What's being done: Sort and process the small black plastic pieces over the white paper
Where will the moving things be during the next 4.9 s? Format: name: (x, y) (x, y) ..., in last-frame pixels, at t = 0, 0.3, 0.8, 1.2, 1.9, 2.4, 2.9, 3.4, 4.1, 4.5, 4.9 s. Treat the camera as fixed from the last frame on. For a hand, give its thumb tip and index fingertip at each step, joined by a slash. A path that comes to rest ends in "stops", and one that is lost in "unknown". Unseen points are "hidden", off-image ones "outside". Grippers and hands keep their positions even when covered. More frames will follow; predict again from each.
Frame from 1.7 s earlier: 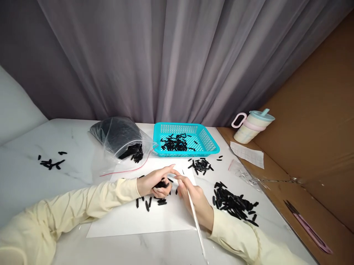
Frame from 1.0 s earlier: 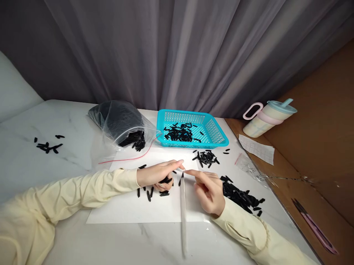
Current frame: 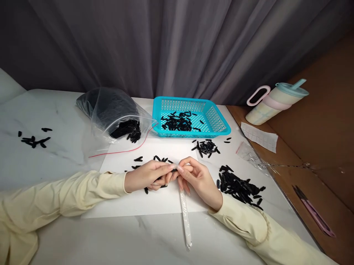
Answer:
handful of black plastic pieces: (160, 179) (157, 177) (155, 179) (155, 177) (154, 177) (154, 178) (154, 180) (154, 179) (155, 181) (155, 180) (152, 174)
small black plastic piece: (174, 170) (174, 170) (173, 171) (174, 170) (174, 170) (175, 171) (175, 171) (176, 170) (176, 170) (177, 169) (192, 109)
left hand: (179, 165)/(167, 181) (177, 165)/(164, 180) (174, 165)/(165, 181) (173, 164)/(165, 180) (172, 168)/(165, 177) (172, 168)/(165, 178) (170, 168)/(166, 178) (171, 167)/(168, 177) (172, 168)/(171, 176) (172, 167)/(171, 174) (168, 156)/(174, 169)
right hand: (178, 167)/(180, 170) (180, 168)/(180, 172) (179, 169)/(179, 175) (180, 169)/(179, 175) (179, 173)/(177, 172) (179, 175)/(177, 173) (180, 176)/(176, 172) (180, 176)/(178, 169) (181, 170)/(180, 175) (183, 170)/(181, 173) (196, 112)/(197, 113)

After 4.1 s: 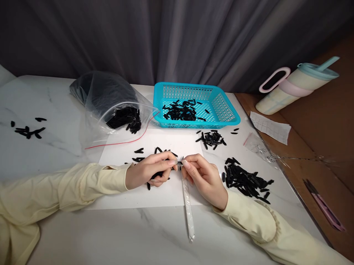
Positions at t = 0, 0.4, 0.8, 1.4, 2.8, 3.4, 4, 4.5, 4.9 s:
handful of black plastic pieces: (157, 174) (157, 174) (154, 167) (157, 172) (158, 170) stops
small black plastic piece: (180, 163) (180, 163) (199, 94) hidden hidden hidden hidden hidden hidden
left hand: (176, 161)/(174, 169) (175, 160)/(174, 168) (170, 148)/(177, 162) (176, 149)/(174, 166) (176, 159)/(168, 176) (176, 161)/(172, 171) stops
right hand: (185, 163)/(183, 168) (187, 163)/(185, 166) (204, 98)/(205, 99) (170, 173)/(168, 165) (182, 166)/(185, 160) (185, 164)/(187, 158) (184, 164)/(186, 158) (184, 167)/(187, 158) (186, 167)/(188, 158)

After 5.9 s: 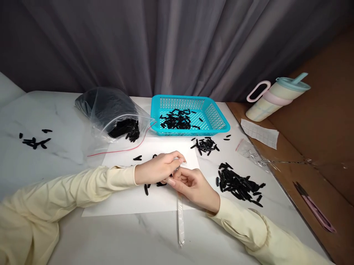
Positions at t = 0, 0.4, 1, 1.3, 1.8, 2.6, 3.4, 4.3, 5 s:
handful of black plastic pieces: (159, 174) (161, 174) (155, 177) (153, 178) (154, 175) (154, 174) (155, 175) (154, 175) (148, 138)
left hand: (184, 160)/(185, 165) (182, 159)/(178, 168) (178, 171)/(166, 181) (175, 165)/(164, 184) (174, 167)/(165, 180) (174, 165)/(161, 177) (176, 164)/(162, 178) (175, 163)/(159, 177) (165, 119)/(171, 131)
right hand: (168, 180)/(179, 187) (176, 169)/(182, 184) (176, 171)/(184, 184) (176, 170)/(184, 185) (178, 166)/(180, 183) (179, 167)/(176, 178) (178, 162)/(180, 178) (177, 163)/(181, 181) (180, 160)/(178, 174)

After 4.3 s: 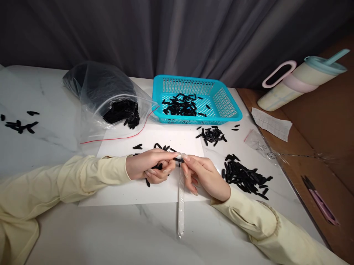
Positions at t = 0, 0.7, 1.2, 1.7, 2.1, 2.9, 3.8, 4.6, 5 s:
handful of black plastic pieces: (157, 166) (149, 125) (160, 167) (163, 174) (162, 173) (159, 168) hidden hidden hidden
small black plastic piece: hidden hidden hidden hidden (172, 171) (177, 162) stops
left hand: (180, 153)/(163, 169) (169, 103)/(177, 117) (189, 141)/(190, 167) (187, 141)/(180, 174) (188, 142)/(187, 172) (179, 158)/(170, 172) (181, 155)/(166, 171) (176, 156)/(163, 178) (177, 155)/(163, 177)
right hand: (183, 154)/(187, 173) (187, 151)/(183, 166) (184, 157)/(187, 161) (177, 181)/(169, 176) (181, 189)/(176, 189) (188, 177)/(180, 179) (181, 165)/(188, 160) (182, 161)/(186, 159) (182, 162)/(186, 157)

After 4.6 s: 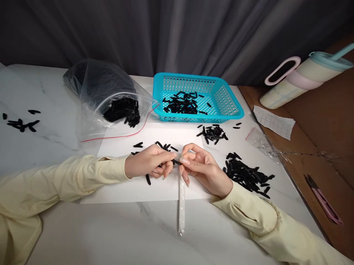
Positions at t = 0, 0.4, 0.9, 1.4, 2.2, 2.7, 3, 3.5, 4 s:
left hand: (177, 154)/(163, 176) (178, 153)/(163, 175) (177, 153)/(162, 175) (180, 155)/(164, 173) (181, 157)/(169, 168) (182, 157)/(169, 169) (180, 157)/(170, 170) (177, 155)/(172, 167) (174, 154)/(172, 167)

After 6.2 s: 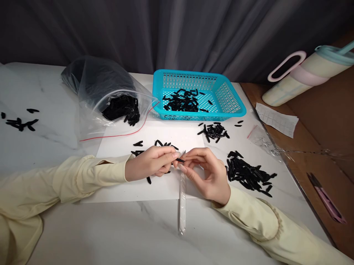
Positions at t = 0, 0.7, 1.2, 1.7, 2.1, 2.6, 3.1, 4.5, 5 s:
white craft knife: (183, 193) (183, 193) (183, 193) (183, 193) (183, 193) (183, 193) (183, 193) (208, 189) (206, 183)
handful of black plastic pieces: hidden hidden hidden hidden (158, 147) (167, 153) (158, 147) hidden hidden
loose pile of black plastic pieces: (158, 145) (158, 145) (158, 145) (158, 145) (158, 145) (158, 145) (158, 145) (167, 165) (161, 158)
left hand: (182, 154)/(175, 166) (181, 158)/(175, 168) (180, 156)/(176, 167) (174, 95)/(177, 98) (175, 134)/(174, 136) (177, 140)/(180, 142) (167, 127)/(164, 131) (183, 185)/(193, 153) (141, 185)/(155, 147)
right hand: (181, 168)/(185, 158) (183, 168)/(185, 158) (187, 168)/(186, 157) (186, 163)/(187, 155) (180, 161)/(187, 175) (163, 174)/(174, 181) (165, 174)/(174, 183) (188, 152)/(201, 171) (188, 148)/(184, 144)

